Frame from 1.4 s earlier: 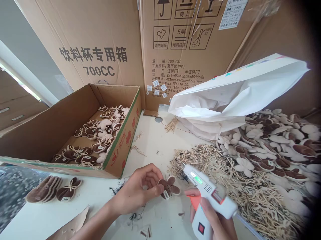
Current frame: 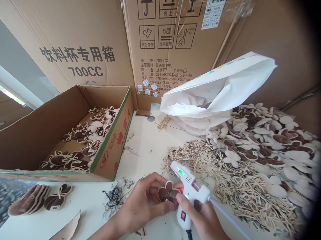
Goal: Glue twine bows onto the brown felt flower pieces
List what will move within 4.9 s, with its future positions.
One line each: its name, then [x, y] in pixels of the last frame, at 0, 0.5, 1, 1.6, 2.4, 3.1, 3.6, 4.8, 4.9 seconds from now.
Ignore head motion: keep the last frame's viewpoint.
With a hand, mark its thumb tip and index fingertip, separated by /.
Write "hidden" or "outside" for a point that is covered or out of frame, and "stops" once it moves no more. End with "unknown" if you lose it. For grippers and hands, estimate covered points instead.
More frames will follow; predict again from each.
white hot glue gun: [190, 188] [191, 187] [192, 186] [194, 184] [197, 183] [194, 185] [194, 185] [194, 185] [192, 187]
brown felt flower piece: [169, 194] [168, 196] [168, 195] [168, 194] [172, 185] [170, 185] [170, 185] [169, 187] [168, 188]
left hand: [178, 205]/[171, 190] [177, 208]/[173, 187] [179, 215]/[174, 195] [178, 212]/[175, 190] [166, 190]/[168, 190] [164, 191]/[168, 188] [162, 191]/[169, 193] [162, 191]/[163, 192] [166, 195]/[169, 196]
right hand: [179, 190]/[174, 186] [179, 189]/[174, 185] [179, 187]/[176, 183] [178, 189]/[177, 179] [180, 187]/[178, 177] [178, 190]/[174, 177] [178, 191]/[173, 178] [178, 190]/[173, 180] [177, 192]/[173, 181]

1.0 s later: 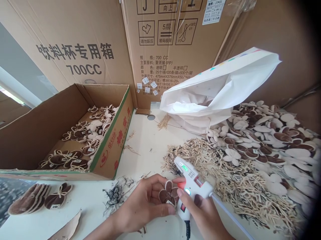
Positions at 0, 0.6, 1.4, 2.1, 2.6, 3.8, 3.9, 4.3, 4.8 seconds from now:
brown felt flower piece: [169, 194] [168, 193] [172, 184] [170, 184] [170, 184] [169, 186] [168, 187] [167, 187] [168, 191]
left hand: [179, 214]/[174, 194] [178, 211]/[176, 189] [166, 189]/[168, 189] [164, 190]/[168, 187] [162, 190]/[169, 192] [162, 190]/[163, 191] [166, 194]/[169, 195] [167, 192]/[171, 194] [162, 185]/[164, 190]
right hand: [180, 186]/[176, 182] [178, 188]/[177, 178] [180, 186]/[178, 176] [178, 189]/[174, 176] [178, 190]/[173, 177] [178, 189]/[173, 179] [177, 191]/[173, 180] [173, 193]/[169, 185] [173, 195]/[169, 187]

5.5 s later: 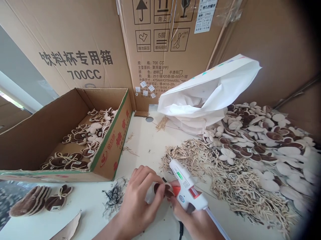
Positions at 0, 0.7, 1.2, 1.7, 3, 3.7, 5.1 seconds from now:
white hot glue gun: [187, 187] [189, 187] [189, 185] [191, 185] [191, 183] stops
twine bow: hidden hidden [154, 169] [153, 170] [158, 182] [159, 189] [161, 182]
left hand: [160, 183]/[163, 187] [151, 176]/[164, 173] [152, 172]/[155, 172] [153, 172]/[154, 168] [159, 182]/[156, 184] [157, 186]/[160, 191] [161, 181]/[164, 179]
right hand: [172, 192]/[169, 186] [175, 192]/[173, 185] [176, 192]/[174, 185] [177, 190]/[176, 183] stops

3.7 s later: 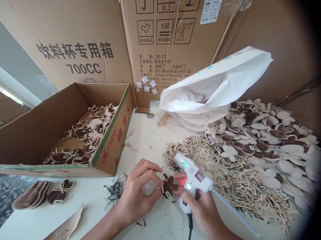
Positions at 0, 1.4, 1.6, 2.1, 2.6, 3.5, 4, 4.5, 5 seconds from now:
brown felt flower piece: [170, 187] [170, 187] [170, 187] [169, 187] [170, 187] [171, 190] [170, 191] [168, 192] [167, 193]
twine bow: [161, 185] [163, 178] [168, 182] [163, 176] [163, 178] [169, 191] [171, 192] [168, 192] [167, 192]
left hand: [159, 182]/[162, 186] [163, 177]/[166, 175] [166, 180]/[167, 181] [159, 171]/[160, 174] [165, 179]/[166, 174] [167, 188]/[169, 183] [165, 183]/[165, 175] [168, 195]/[166, 199] [166, 196]/[163, 199]

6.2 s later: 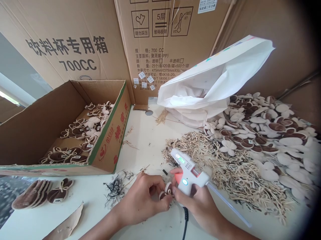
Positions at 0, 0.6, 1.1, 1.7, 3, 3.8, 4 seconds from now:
brown felt flower piece: [166, 192] [156, 169] [154, 167] [166, 180] [167, 183] stops
twine bow: [166, 191] [156, 168] [156, 168] [169, 179] [169, 181] [167, 182] [169, 180]
left hand: [167, 198]/[160, 199] [158, 167]/[152, 176] [158, 164]/[154, 171] [168, 179]/[162, 184] [168, 178]/[168, 189] [151, 161]/[152, 172] [167, 178]/[165, 181]
right hand: [172, 184]/[173, 172] [175, 180]/[176, 170] [177, 178]/[178, 169] [174, 182]/[176, 169] stops

